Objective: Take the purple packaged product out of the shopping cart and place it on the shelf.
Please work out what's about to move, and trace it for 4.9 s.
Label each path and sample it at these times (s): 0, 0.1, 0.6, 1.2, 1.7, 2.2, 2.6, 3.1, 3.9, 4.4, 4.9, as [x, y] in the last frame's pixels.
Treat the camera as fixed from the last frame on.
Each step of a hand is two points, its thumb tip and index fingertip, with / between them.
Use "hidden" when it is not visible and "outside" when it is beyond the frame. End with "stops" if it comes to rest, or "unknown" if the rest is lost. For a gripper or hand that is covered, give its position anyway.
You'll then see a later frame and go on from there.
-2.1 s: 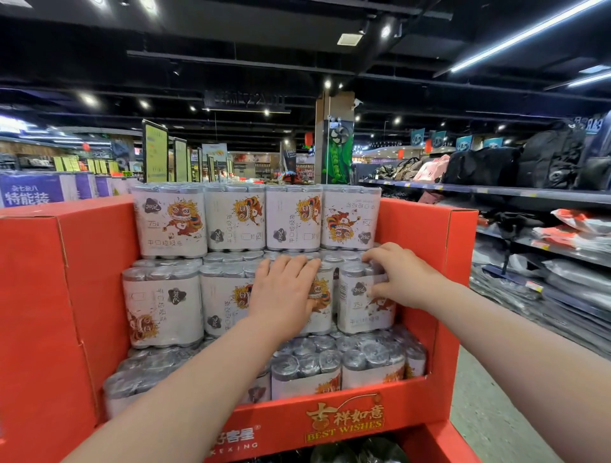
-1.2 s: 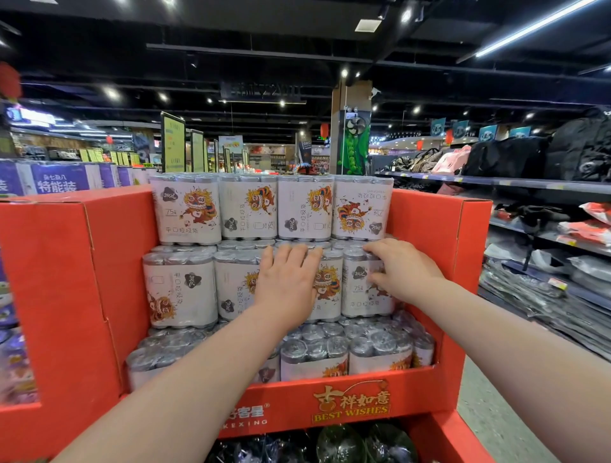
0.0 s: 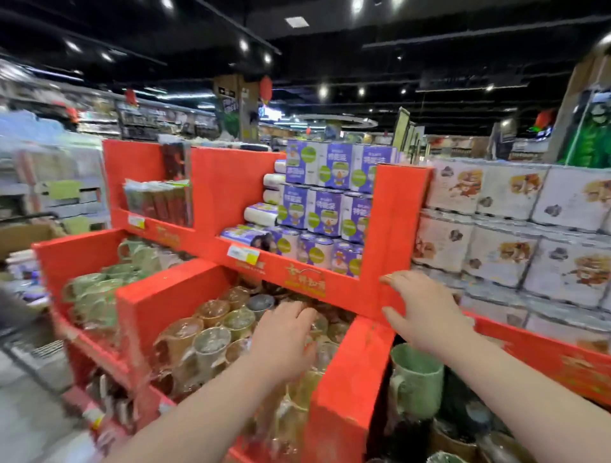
white trash bag pack with lion print: hidden hidden hidden hidden hidden hidden hidden hidden [68, 264] [77, 277] [72, 267]
left hand: [314, 350]/[309, 331] [229, 385]/[232, 355] outside outside outside outside outside outside [61, 264]/[73, 264] [83, 271]/[79, 277] [71, 265]/[75, 265]
right hand: [384, 317]/[383, 290] [302, 327]/[307, 303] [19, 454]/[32, 419] outside outside outside outside [33, 258]/[42, 254] [83, 269]/[89, 276] [73, 276]/[79, 279] [63, 270]/[73, 272]

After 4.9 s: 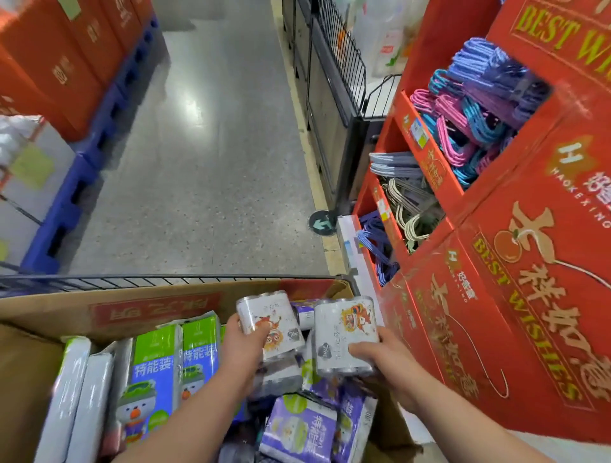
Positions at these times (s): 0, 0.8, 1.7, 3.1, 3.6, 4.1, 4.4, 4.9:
white trash bag pack with lion print: [270, 326] outside outside outside outside outside outside outside
white trash bag pack with lion print: [346, 335] outside hidden outside outside outside outside outside
left hand: [267, 325]/[259, 316] outside outside outside outside outside outside outside
right hand: [350, 352]/[353, 335] outside unknown

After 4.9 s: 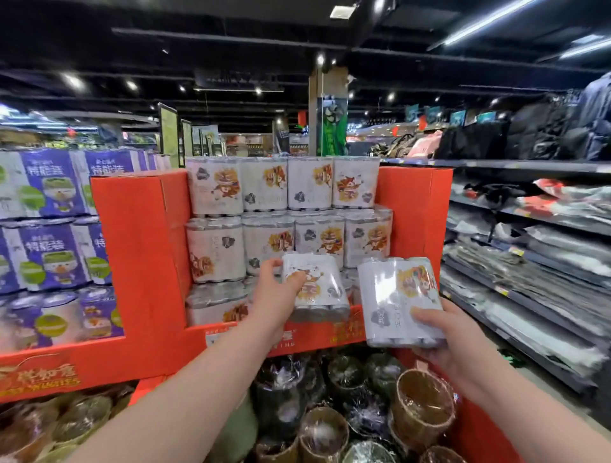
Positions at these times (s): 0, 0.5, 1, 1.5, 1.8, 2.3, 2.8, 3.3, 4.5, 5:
white trash bag pack with lion print: [315, 285] [339, 265] [322, 273] [322, 273] [322, 273] [322, 273] [322, 273] [322, 273] [330, 272] [313, 260]
white trash bag pack with lion print: [401, 302] [392, 270] [352, 254] [248, 241] [239, 257] [243, 243] [244, 250] [228, 257] [218, 256] [218, 256]
left hand: [305, 270]/[287, 257] [347, 270]/[307, 246] [305, 242]/[308, 251] [216, 250]/[245, 255] [224, 265]/[211, 242] [227, 255]/[195, 233] [234, 240]/[231, 214] [211, 247]/[216, 220] [308, 271]/[295, 260] [285, 257]/[290, 253]
right hand: [406, 314]/[401, 295] [400, 280]/[393, 264] [357, 258]/[353, 248] [263, 262]/[260, 227] [257, 249]/[253, 218] [253, 247]/[258, 232] [242, 243]/[246, 201] [219, 248]/[239, 226] [322, 262]/[335, 275] [297, 246]/[285, 222]

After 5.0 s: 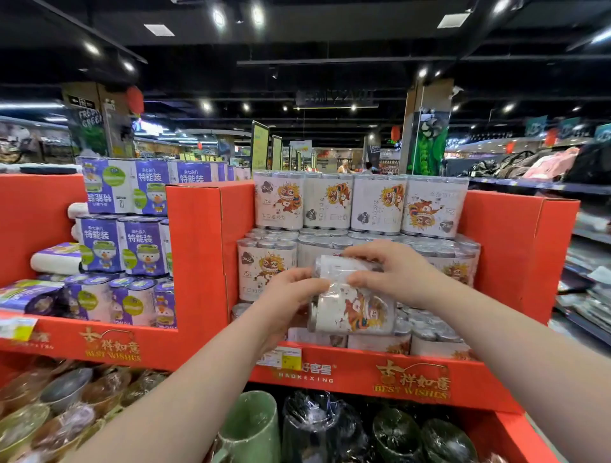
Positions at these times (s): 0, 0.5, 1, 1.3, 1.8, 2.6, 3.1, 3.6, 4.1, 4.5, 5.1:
white trash bag pack with lion print: [353, 297] [332, 258] [320, 276] [319, 275] [315, 278] [315, 278] hidden hidden hidden hidden hidden
left hand: [329, 285]/[335, 281] [297, 269]/[276, 243] [299, 273]/[290, 231] [296, 276]/[288, 230] [290, 288]/[288, 241] outside unknown
right hand: [343, 275]/[335, 245] [347, 261]/[354, 243] [328, 277]/[351, 261] [329, 271]/[352, 262] [334, 283]/[351, 266] outside unknown

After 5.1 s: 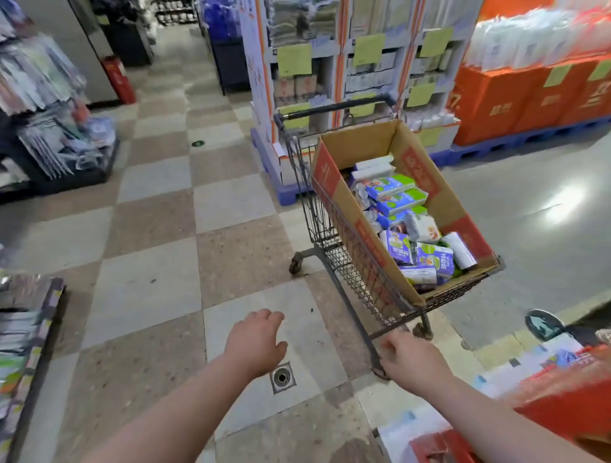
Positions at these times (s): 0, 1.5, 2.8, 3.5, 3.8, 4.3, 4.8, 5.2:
white trash bag pack with lion print: hidden [364, 193] [370, 189] [407, 308] [375, 450] outside hidden hidden
white trash bag pack with lion print: hidden [371, 215] [381, 216] [394, 363] outside outside hidden hidden
left hand: [287, 335]/[282, 310] [365, 192]/[370, 189] [378, 189]/[375, 187] [416, 299]/[425, 306] [393, 453]/[399, 447] outside unknown
right hand: [385, 351]/[381, 342] [389, 214]/[392, 218] [390, 210]/[394, 220] [407, 364]/[422, 391] outside unknown

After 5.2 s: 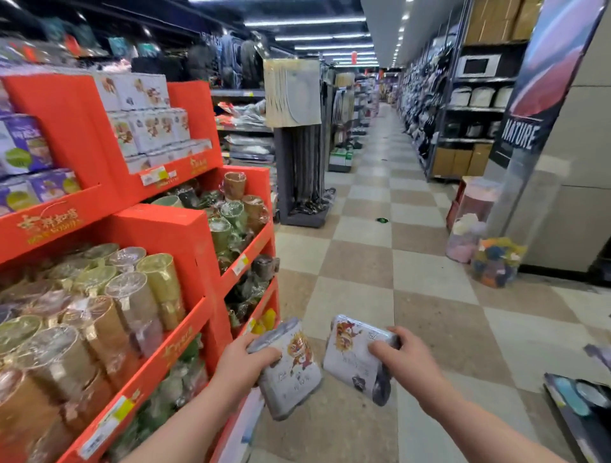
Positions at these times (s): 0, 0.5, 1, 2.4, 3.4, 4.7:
white trash bag pack with lion print: [287, 369] [275, 274] [244, 202] [190, 146] [171, 126] [170, 127]
white trash bag pack with lion print: [360, 358] [323, 253] [279, 191] [194, 134] [200, 132] [198, 127]
left hand: [282, 354]/[273, 349] [269, 261]/[263, 267] [239, 191]/[234, 195] [180, 138]/[176, 134] [166, 126]/[139, 107] [163, 124]/[147, 104]
right hand: [372, 346]/[373, 340] [326, 241]/[331, 238] [283, 181]/[283, 177] [192, 125]/[190, 127] [168, 116]/[159, 107] [205, 134]/[190, 126]

